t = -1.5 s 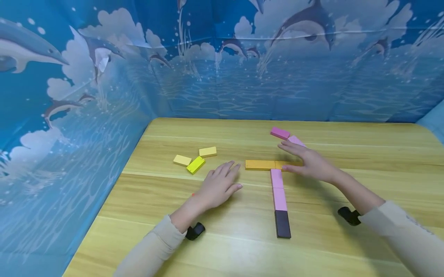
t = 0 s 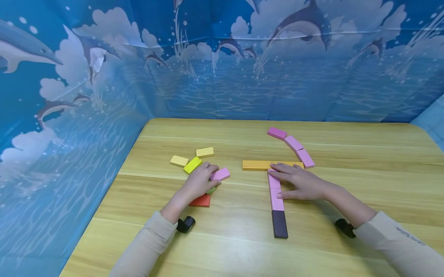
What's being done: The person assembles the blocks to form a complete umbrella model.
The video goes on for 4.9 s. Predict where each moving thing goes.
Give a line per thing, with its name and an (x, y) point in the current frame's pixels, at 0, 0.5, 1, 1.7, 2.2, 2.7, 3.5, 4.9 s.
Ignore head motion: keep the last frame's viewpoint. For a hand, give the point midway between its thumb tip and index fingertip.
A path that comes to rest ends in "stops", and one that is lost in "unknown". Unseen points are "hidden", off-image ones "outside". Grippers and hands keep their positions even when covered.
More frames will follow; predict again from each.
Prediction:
light pink block: (221, 175) (220, 175) (223, 169) (233, 156) (236, 155) (237, 156) stops
left hand: (227, 176) (226, 177) (229, 170) (239, 160) (242, 161) (243, 158) (245, 157) (229, 150)

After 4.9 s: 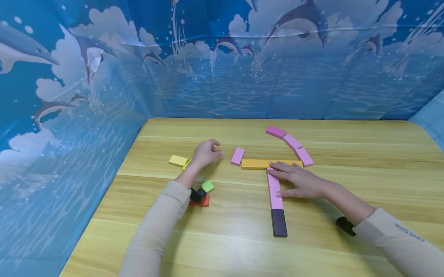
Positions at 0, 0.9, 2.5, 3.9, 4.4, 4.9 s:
pale yellow block: hidden (205, 151) (207, 147) (236, 137) (244, 138) (249, 140)
left hand: (228, 149) (211, 151) (213, 148) (243, 141) (250, 141) (255, 142)

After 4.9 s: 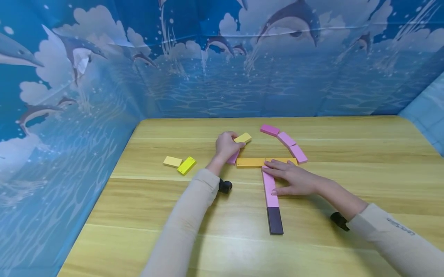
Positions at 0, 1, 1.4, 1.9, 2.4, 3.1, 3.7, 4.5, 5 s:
left hand: (249, 141) (246, 143) (246, 143) (245, 143) (245, 143) (241, 140) (223, 137) (182, 150) (177, 160)

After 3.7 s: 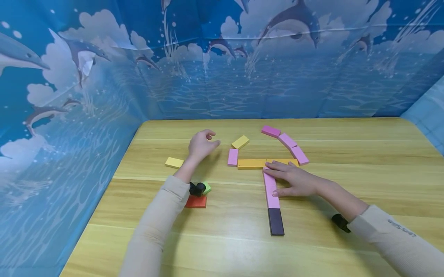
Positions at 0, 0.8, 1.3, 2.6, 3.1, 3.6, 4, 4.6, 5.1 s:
pale yellow block: (174, 162) (174, 162) (174, 163) (174, 163) (173, 162) (174, 155) (181, 148) (199, 142) (213, 137)
left hand: (224, 138) (184, 151) (179, 161) (178, 163) (177, 164) (177, 157) (185, 151) (203, 144) (216, 141)

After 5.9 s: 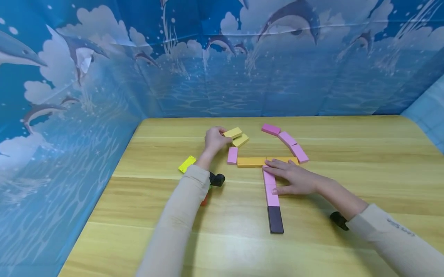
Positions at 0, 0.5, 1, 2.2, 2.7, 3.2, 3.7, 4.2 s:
pale yellow block: (232, 133) (243, 131) (251, 132) stops
left hand: (236, 136) (247, 133) (255, 132) (259, 133) (258, 134) (258, 133) (257, 133) (247, 131)

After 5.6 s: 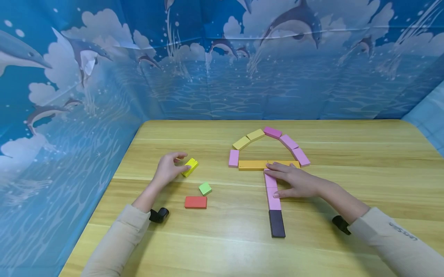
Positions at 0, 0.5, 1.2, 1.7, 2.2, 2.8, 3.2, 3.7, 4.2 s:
bright yellow block: (190, 166) (189, 166) (189, 166) (189, 167) (190, 165) (193, 163) (199, 165) (211, 174) (226, 191)
left hand: (195, 161) (195, 166) (195, 170) (194, 171) (194, 169) (198, 166) (204, 168) (216, 178) (229, 192)

